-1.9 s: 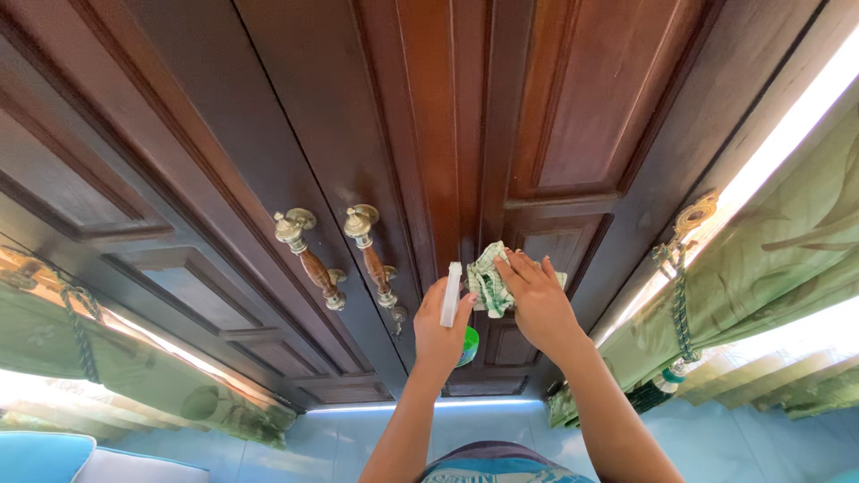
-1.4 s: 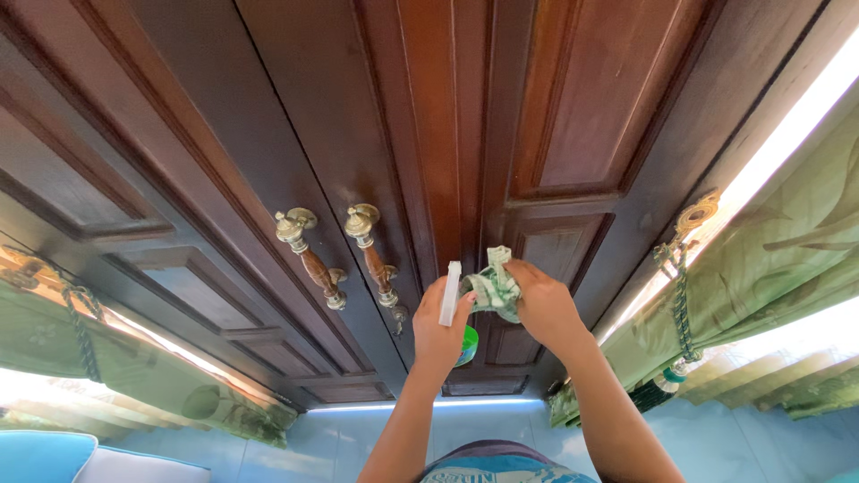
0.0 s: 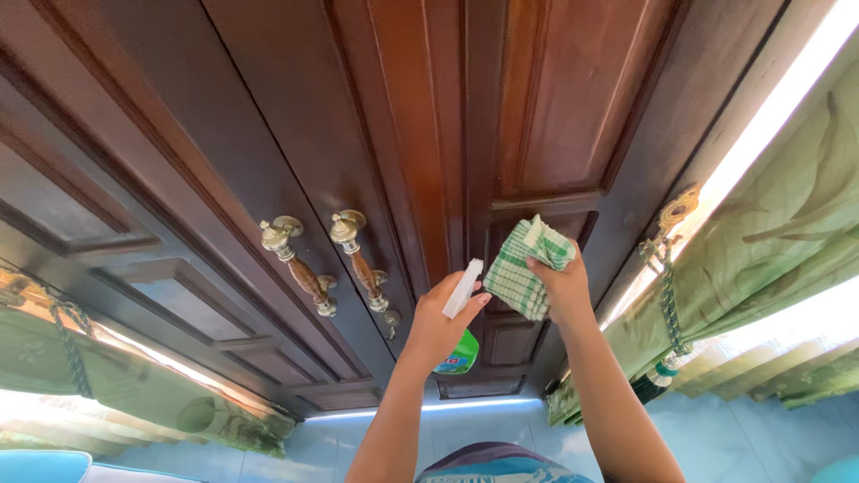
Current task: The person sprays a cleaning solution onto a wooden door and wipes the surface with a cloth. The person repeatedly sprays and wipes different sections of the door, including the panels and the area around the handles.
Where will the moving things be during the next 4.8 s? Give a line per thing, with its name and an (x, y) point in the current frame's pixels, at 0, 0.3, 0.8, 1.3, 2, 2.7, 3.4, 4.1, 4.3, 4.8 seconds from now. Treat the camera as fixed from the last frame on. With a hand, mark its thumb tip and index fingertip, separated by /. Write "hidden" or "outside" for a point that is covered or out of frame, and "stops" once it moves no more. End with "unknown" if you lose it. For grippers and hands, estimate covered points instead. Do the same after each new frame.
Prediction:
green spray bottle with white trigger: (458, 335) (461, 336) (460, 309) (459, 297) (461, 300) (478, 235) (487, 199) (434, 230) (444, 225) (466, 229)
green and white checked cloth: (528, 267) (521, 258) (514, 218) (511, 204) (511, 201) (651, 1) (580, 96) (498, 181) (516, 91) (554, 100)
left hand: (486, 298)/(476, 274) (497, 288)/(488, 276) (488, 259)/(484, 247) (481, 250)/(478, 237) (483, 246)/(474, 242) (495, 158)/(487, 151) (512, 118)/(503, 104) (445, 162)/(447, 148) (456, 158)/(459, 144) (482, 165)/(483, 148)
right hand: (528, 256)/(542, 239) (534, 238)/(525, 232) (533, 198)/(525, 182) (529, 185)/(520, 168) (528, 181)/(521, 163) (657, 8)/outside (544, 128)/(550, 122) (483, 213)/(469, 198) (505, 148)/(484, 124) (534, 151)/(518, 134)

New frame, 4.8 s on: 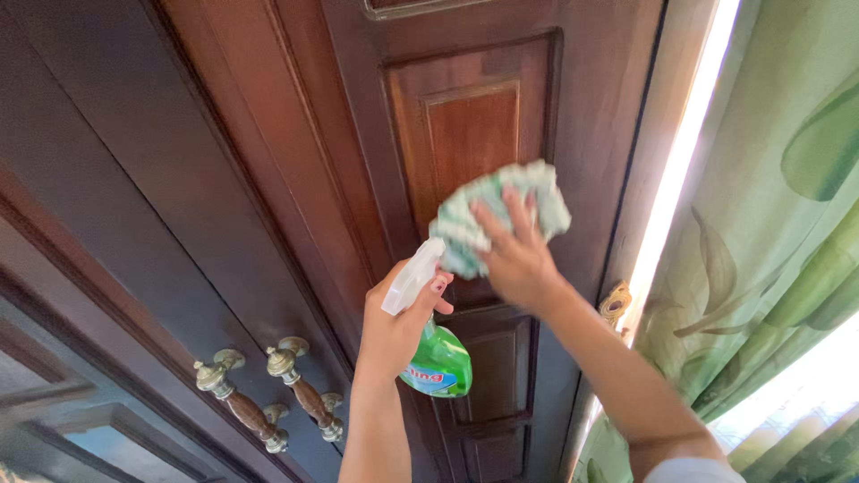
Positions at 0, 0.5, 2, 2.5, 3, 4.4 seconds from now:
green spray bottle with white trigger: (431, 341) (431, 350) (397, 367) (383, 370) (372, 372) (353, 363)
green and white checked cloth: (499, 217) (491, 222) (382, 152) (418, 282) (379, 144) (401, 301)
left hand: (440, 281)/(441, 264) (444, 287)/(445, 272) (389, 301)/(388, 282) (383, 303)/(385, 286) (371, 303)/(372, 283) (356, 322)/(347, 291)
right hand: (488, 259)/(472, 246) (486, 263)/(459, 249) (372, 207)/(372, 203) (413, 312)/(388, 302) (375, 176)/(370, 172) (407, 330)/(375, 323)

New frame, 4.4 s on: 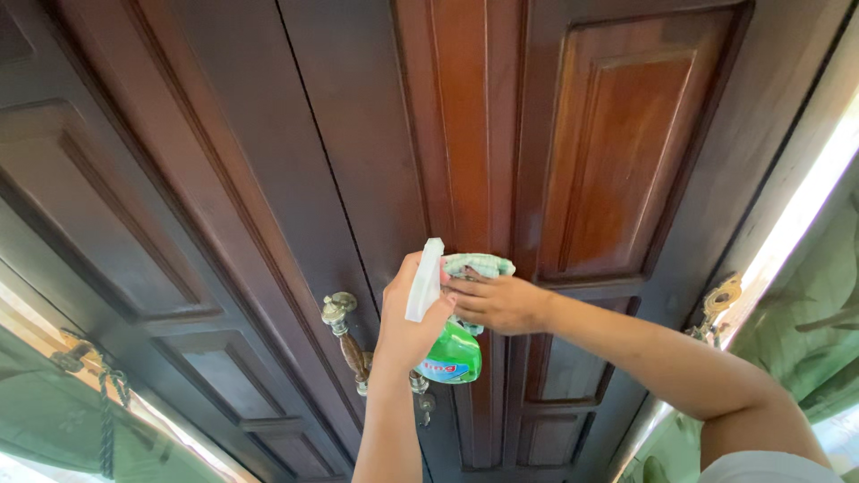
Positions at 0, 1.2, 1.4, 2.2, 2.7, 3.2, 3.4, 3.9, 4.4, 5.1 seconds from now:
green spray bottle with white trigger: (444, 334) (451, 338) (455, 331) (464, 337) (454, 338) (443, 346) (449, 350) (440, 363) (358, 354) (323, 340)
green and white checked cloth: (476, 283) (472, 209) (468, 91) (500, 270) (448, 173) (450, 259) (463, 227) (444, 235) (389, 232) (394, 204)
left hand: (449, 296)/(442, 266) (454, 285)/(447, 265) (457, 278)/(450, 257) (463, 284)/(457, 266) (448, 285)/(439, 268) (432, 289)/(420, 270) (444, 293)/(428, 272) (441, 296)/(431, 281) (369, 284)/(363, 268) (331, 279)/(332, 268)
right hand: (480, 312)/(450, 302) (487, 238)/(467, 234) (472, 121)/(472, 114) (507, 299)/(487, 283) (443, 207)/(433, 195) (478, 265)/(460, 242) (477, 214)/(466, 204) (455, 210)/(442, 214) (403, 207)/(390, 209) (406, 236)/(372, 221)

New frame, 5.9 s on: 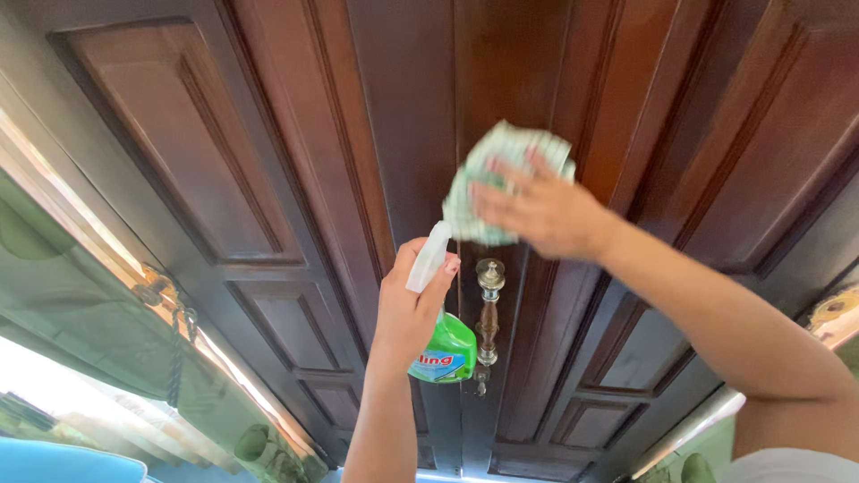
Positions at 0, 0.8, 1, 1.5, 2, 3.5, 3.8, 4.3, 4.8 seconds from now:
green spray bottle with white trigger: (440, 326) (366, 326) (332, 324) (290, 319) (283, 320) (275, 315) (269, 315) (249, 304) (204, 298)
green and white checked cloth: (505, 182) (395, 216) (377, 188) (367, 162) (384, 56) (343, 230) (281, 70) (338, 231) (251, 66)
left hand: (449, 263)/(444, 249) (370, 261)/(368, 244) (341, 258)/(340, 241) (304, 255)/(308, 238) (300, 254)/(307, 239) (283, 249)/(286, 234) (279, 253)/(276, 234) (254, 260)/(256, 229) (211, 254)/(217, 220)
right hand: (522, 221)/(475, 207) (409, 243)/(364, 246) (385, 208)/(346, 199) (360, 203)/(338, 171) (394, 90)/(354, 73) (344, 256)/(321, 246) (288, 109)/(257, 85) (320, 262)/(309, 238) (247, 87)/(231, 60)

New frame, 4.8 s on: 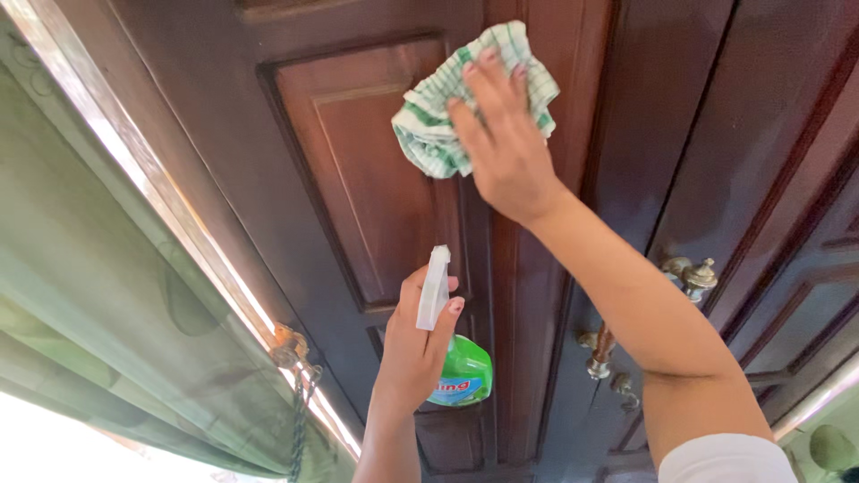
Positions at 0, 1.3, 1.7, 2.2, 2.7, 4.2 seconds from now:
green spray bottle with white trigger: (454, 350) (373, 363) (369, 366) (378, 365) (401, 351) (450, 346)
green and white checked cloth: (474, 102) (391, 277) (334, 114) (407, 287) (385, 134) (470, 260)
left hand: (453, 301)/(440, 266) (366, 310)/(357, 280) (361, 313)/(355, 283) (373, 312)/(366, 283) (393, 301)/(386, 274) (445, 297)/(442, 271)
right hand: (465, 125)/(454, 100) (387, 318)/(364, 301) (331, 140)/(320, 134) (411, 320)/(395, 320) (396, 168)/(361, 157) (480, 289)/(471, 276)

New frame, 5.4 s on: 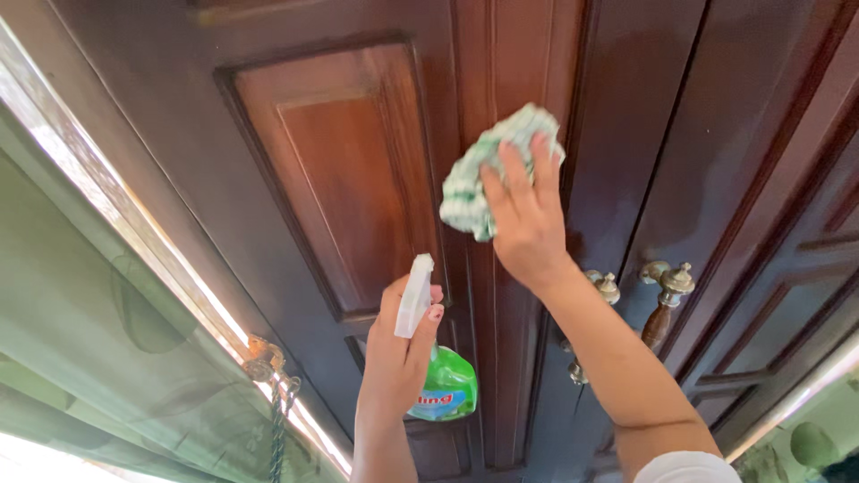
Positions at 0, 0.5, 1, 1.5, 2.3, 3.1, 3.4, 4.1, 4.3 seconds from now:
green spray bottle with white trigger: (436, 361) (443, 363) (448, 365) (436, 366) (412, 367) (352, 373) (315, 369) (287, 325) (280, 374)
green and white checked cloth: (499, 170) (507, 256) (490, 218) (443, 260) (407, 174) (330, 149) (326, 242) (282, 149) (280, 221)
left hand: (432, 308)/(425, 278) (441, 309)/(435, 279) (444, 310)/(436, 280) (428, 314)/(420, 285) (402, 315)/(387, 280) (331, 324)/(319, 292) (288, 321)/(277, 287) (237, 266)/(239, 252) (236, 314)/(234, 291)
right hand: (501, 195)/(489, 166) (508, 276)/(506, 248) (486, 238)/(474, 214) (435, 291)/(424, 270) (396, 206)/(368, 179) (323, 185)/(290, 157) (316, 278)/(292, 266) (296, 174)/(247, 149) (291, 255)/(245, 242)

